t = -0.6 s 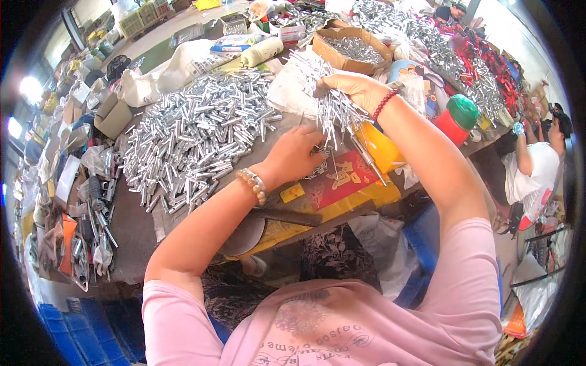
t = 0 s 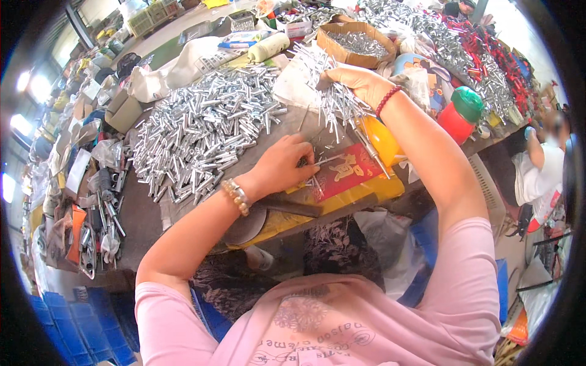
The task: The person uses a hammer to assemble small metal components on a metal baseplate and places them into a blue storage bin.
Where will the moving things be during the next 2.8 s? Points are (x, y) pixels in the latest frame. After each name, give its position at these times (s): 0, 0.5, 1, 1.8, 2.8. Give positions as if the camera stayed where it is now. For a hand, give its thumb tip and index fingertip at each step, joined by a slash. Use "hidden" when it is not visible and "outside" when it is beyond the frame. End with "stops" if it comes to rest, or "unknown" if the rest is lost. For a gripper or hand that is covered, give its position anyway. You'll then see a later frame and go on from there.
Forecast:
bunch of long thin metal rods: (339, 99) (336, 99) (336, 105) (316, 128) (315, 131)
small heap of short metal pins: (307, 177) (291, 181) stops
left hand: (316, 170)/(307, 162) (331, 148)/(330, 138) (294, 170)/(293, 164) (205, 182)/(210, 178) outside
right hand: (320, 77)/(311, 76) (318, 75)/(311, 77) (314, 85)/(309, 90) (326, 120)/(327, 98) (355, 141)/(352, 134)

